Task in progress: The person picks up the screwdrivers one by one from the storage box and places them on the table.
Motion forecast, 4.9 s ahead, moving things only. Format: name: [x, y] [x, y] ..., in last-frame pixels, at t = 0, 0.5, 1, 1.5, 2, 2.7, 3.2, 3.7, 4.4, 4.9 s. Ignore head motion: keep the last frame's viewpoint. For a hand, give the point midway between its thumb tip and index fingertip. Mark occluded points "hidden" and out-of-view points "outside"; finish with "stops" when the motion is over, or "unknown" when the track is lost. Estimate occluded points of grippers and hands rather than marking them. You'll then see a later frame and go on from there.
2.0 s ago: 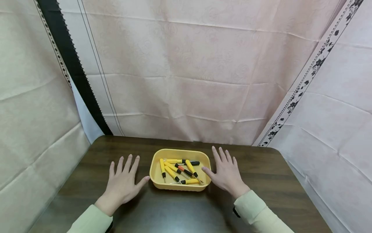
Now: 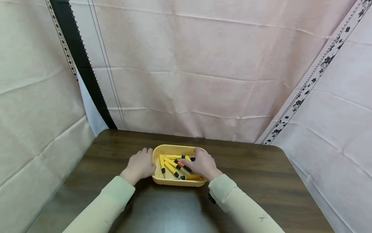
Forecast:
yellow screwdriver with black collar: [188, 159] [188, 159] [190, 160] [190, 161] [197, 154] [221, 161] [226, 167] [228, 170] stops
right hand: [186, 156] [187, 159] [188, 161] [188, 161] [195, 151] [220, 157] [225, 163] [227, 168] stops

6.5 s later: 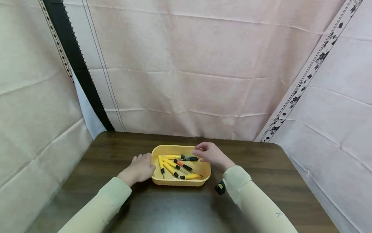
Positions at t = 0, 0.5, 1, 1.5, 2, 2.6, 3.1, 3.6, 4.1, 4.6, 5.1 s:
yellow screwdriver with black collar: [176, 166] [176, 166] [176, 166] [175, 166] [176, 160] [191, 150] [203, 149] [222, 154] [233, 162] [235, 168] [234, 170]
right hand: [192, 151] [174, 158] [173, 164] [172, 166] [175, 163] [189, 149] [200, 147] [219, 153] [230, 161] [232, 167] [232, 168]

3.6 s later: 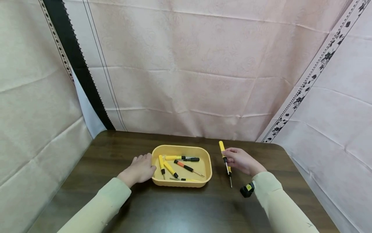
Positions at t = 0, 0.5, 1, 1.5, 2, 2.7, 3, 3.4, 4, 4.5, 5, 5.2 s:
yellow screwdriver with black collar: [224, 155] [235, 163] [236, 170] [235, 172] stops
right hand: [221, 154] [232, 162] [234, 168] [234, 169] [233, 169] [233, 169] [233, 160] [210, 151] [182, 158] [174, 169] [174, 173] [173, 174]

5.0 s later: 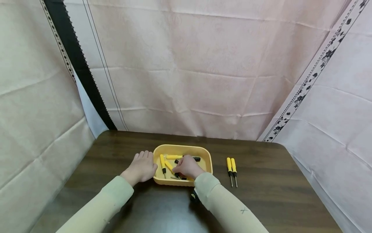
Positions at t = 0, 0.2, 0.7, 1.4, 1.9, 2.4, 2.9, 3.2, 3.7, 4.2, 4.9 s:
yellow screwdriver with black collar: [174, 173] [174, 172] [176, 172] [183, 163] [201, 152] [223, 150] [238, 159] [242, 168] [241, 172] stops
left hand: [153, 161] [153, 162] [153, 161] [153, 161] [153, 161] [152, 161] [153, 163] [153, 162] [150, 165] [147, 168] [152, 163]
right hand: [174, 172] [174, 173] [174, 173] [183, 166] [200, 152] [221, 149] [236, 158] [240, 167] [238, 172] stops

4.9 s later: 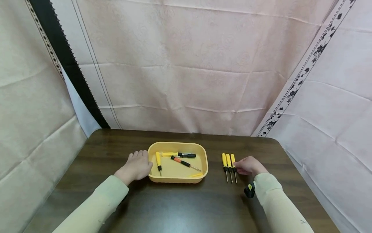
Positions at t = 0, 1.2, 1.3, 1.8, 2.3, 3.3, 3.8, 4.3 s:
yellow screwdriver with black collar: [189, 176] [189, 176] [189, 176] [189, 176] [189, 176] [189, 176] [188, 175] [181, 171]
right hand: [234, 166] [232, 166] [232, 165] [231, 154] [201, 151] [186, 168] [186, 172] [182, 173]

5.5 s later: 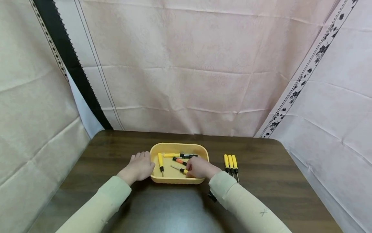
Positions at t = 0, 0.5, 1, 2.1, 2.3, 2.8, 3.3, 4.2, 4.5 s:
yellow screwdriver with black collar: [185, 172] [192, 155] [211, 151] [242, 162] [242, 165] [242, 170] stops
right hand: [185, 173] [192, 158] [210, 154] [239, 163] [240, 167] [241, 171] [240, 173] [239, 173] [239, 163]

